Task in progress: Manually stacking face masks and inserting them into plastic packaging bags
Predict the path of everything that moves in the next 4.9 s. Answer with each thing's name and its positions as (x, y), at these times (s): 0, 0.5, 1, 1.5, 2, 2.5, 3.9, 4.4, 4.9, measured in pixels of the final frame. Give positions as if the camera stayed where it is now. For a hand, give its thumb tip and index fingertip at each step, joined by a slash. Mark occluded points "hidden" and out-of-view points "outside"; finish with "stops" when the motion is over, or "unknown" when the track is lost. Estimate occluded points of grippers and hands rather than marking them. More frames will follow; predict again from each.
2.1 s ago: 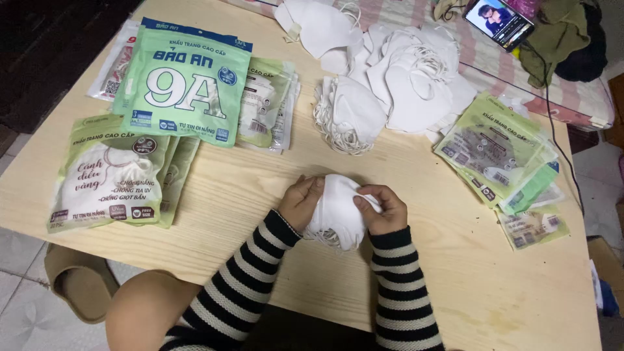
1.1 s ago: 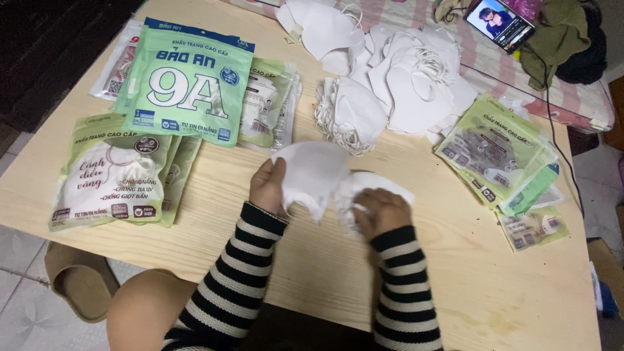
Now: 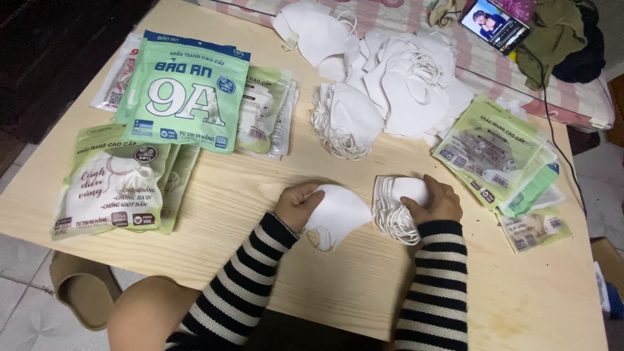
white face mask: hidden (404, 204) (336, 214) (335, 215) (337, 210) (336, 217) hidden hidden hidden
left hand: (326, 191)/(332, 191) (326, 191)/(331, 187) (328, 192)/(334, 187) (320, 188)/(330, 187) (315, 182)/(328, 177) (318, 185)/(332, 182) (329, 189)/(342, 191) (334, 198)/(344, 195) (322, 189)/(328, 182)
right hand: (403, 200)/(426, 178) (424, 195)/(437, 190) (348, 200)/(356, 188) (348, 201)/(353, 199) (355, 196)/(358, 191) (350, 200)/(354, 196) (343, 199)/(349, 195) (424, 187)/(428, 180) (412, 198)/(429, 187)

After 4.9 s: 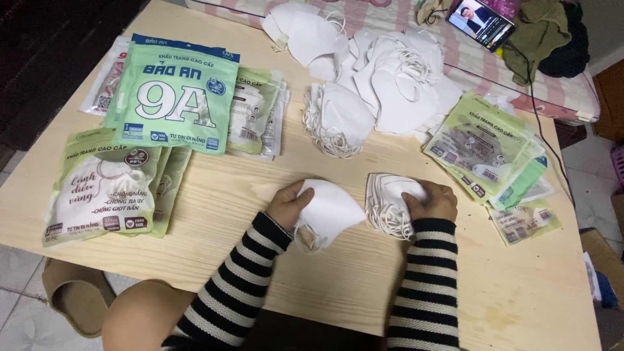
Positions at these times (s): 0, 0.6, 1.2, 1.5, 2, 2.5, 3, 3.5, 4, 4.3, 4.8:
white face mask: hidden (367, 202) (329, 211) (328, 212) hidden hidden hidden hidden hidden hidden hidden
white face mask: hidden hidden hidden hidden hidden (397, 195) (356, 206) (323, 207) hidden hidden hidden
left hand: (315, 189)/(321, 182) (308, 182)/(318, 177) (313, 185)/(327, 183) (320, 191)/(330, 187) (317, 198)/(326, 194) (317, 196)/(325, 189) (310, 186)/(318, 180) (308, 184)/(316, 178) (317, 189)/(325, 180) stops
right hand: (405, 195)/(421, 184) (391, 188)/(398, 181) (346, 196)/(349, 194) (346, 196)/(348, 193) (400, 196)/(420, 175) (397, 197)/(414, 181) (367, 193)/(373, 181) (338, 197)/(343, 182) (368, 187)/(377, 177) (402, 196)/(423, 179) (402, 196)/(418, 186)

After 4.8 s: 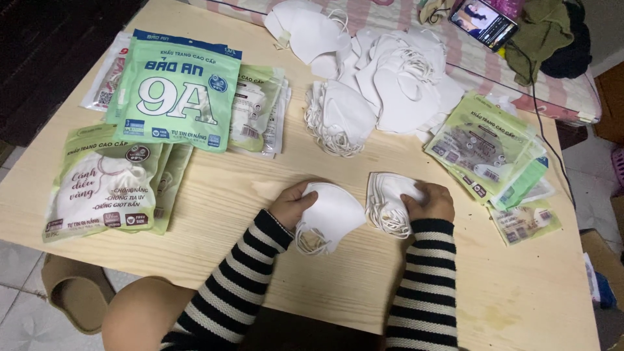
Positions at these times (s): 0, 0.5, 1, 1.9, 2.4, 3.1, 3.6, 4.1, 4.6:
white face mask: (398, 194) (393, 197) (331, 210) hidden hidden hidden hidden hidden hidden
white face mask: hidden hidden hidden (367, 208) (332, 213) hidden hidden hidden hidden
white face mask: hidden hidden hidden hidden hidden hidden (400, 195) (350, 210) (333, 208)
right hand: (403, 196)/(419, 186) (419, 191)/(432, 185) (346, 197)/(355, 193) (389, 192)/(393, 188) (348, 199)/(352, 195) (396, 198)/(418, 180) (417, 193)/(429, 194) (365, 197)/(371, 186) (347, 194)/(354, 187)

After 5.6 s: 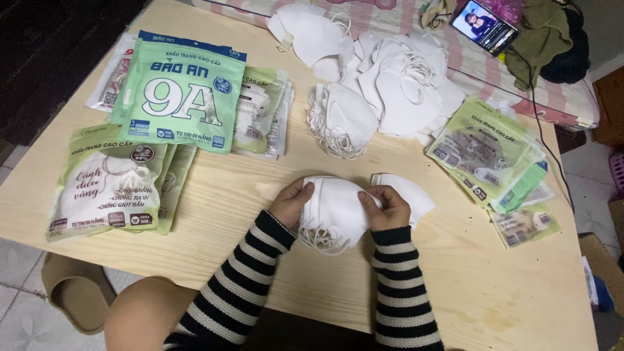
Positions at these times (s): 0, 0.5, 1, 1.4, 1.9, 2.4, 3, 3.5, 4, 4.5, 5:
stack of white face masks: (332, 212) (331, 215) (332, 216) (331, 216) (335, 219) (330, 214) (322, 217) (327, 216) (325, 209) (317, 218) (322, 223)
white face mask: hidden hidden hidden hidden hidden (399, 195) (363, 204) hidden hidden hidden hidden
white face mask: hidden hidden hidden hidden hidden hidden hidden hidden hidden (344, 226) (322, 227)
left hand: (311, 183)/(320, 179) (308, 182)/(319, 182) (317, 186)/(323, 181) (328, 196)/(331, 181) (325, 201)/(330, 185) (319, 198)/(314, 168) (317, 185)/(325, 188) (314, 191)/(317, 190) (300, 186)/(308, 179) (309, 205)/(317, 203) (307, 204)/(317, 200)
right hand: (361, 193)/(367, 190) (356, 194)/(360, 192) (369, 196)/(373, 194) (352, 196)/(358, 195) (398, 201)/(420, 184) (398, 204)/(424, 184) (377, 200)/(387, 190) (394, 189)/(406, 184) (399, 198)/(412, 191) (361, 214)/(369, 205) (340, 218)/(345, 215)

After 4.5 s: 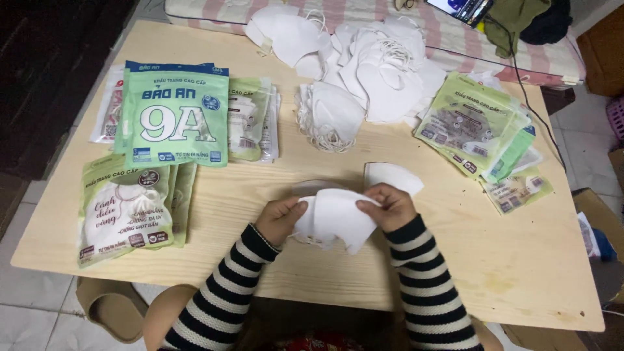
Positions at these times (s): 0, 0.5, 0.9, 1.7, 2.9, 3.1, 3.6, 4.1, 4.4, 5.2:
stack of white face masks: (317, 213) (322, 217) (323, 212) (318, 212) (321, 217) (325, 217) (322, 209) (321, 211) (316, 211) (322, 198)
white face mask: (343, 216) (323, 221) hidden hidden hidden hidden hidden hidden hidden hidden
white face mask: hidden hidden hidden (380, 205) (339, 218) (329, 219) hidden hidden hidden hidden
white face mask: hidden hidden hidden hidden hidden hidden hidden (387, 182) (355, 208) hidden
left hand: (307, 201)/(315, 199) (306, 201)/(314, 196) (300, 193)/(307, 191) (302, 197)/(308, 195) (304, 198)/(311, 194) (304, 197)/(312, 192) (299, 195)/(303, 186) (301, 194)/(304, 186) (302, 195)/(308, 188) (299, 180)/(305, 171)
right hand: (358, 203)/(364, 194) (339, 209)/(344, 205) (387, 187)/(402, 164) (399, 190)/(405, 178) (353, 200)/(356, 195) (344, 200)/(348, 196) (387, 184)/(404, 162) (408, 174)/(413, 170) (370, 193)/(374, 182) (389, 182)/(408, 165)

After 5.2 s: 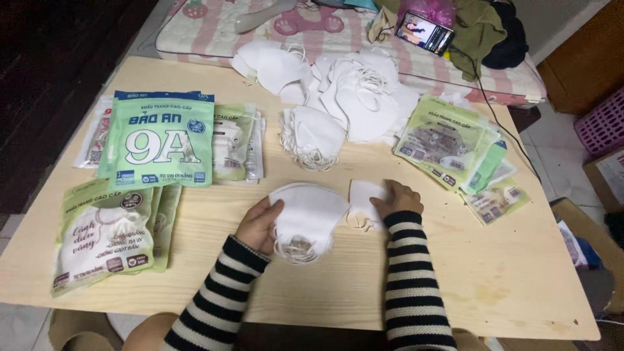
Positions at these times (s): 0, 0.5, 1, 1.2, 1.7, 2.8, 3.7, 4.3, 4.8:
stack of white face masks: (307, 218) (315, 219) (316, 223) (315, 223) (296, 209) (311, 210) (315, 221) stops
white face mask: hidden (376, 182) (321, 217) hidden hidden hidden hidden hidden hidden
left hand: (283, 201)/(289, 192) (296, 200)/(299, 193) (305, 202)/(309, 195) (299, 206)/(300, 191) (267, 191)/(260, 164) (299, 202)/(304, 192) (308, 200)/(308, 197) (301, 197)/(303, 197) (299, 197)/(301, 201)
right hand: (373, 201)/(390, 184) (389, 178)/(400, 176) (333, 205)/(338, 199) (344, 188)/(344, 185) (305, 226)/(317, 193) (373, 189)/(376, 177) (363, 194)/(377, 174) (365, 193)/(384, 173) (377, 185)/(382, 180)

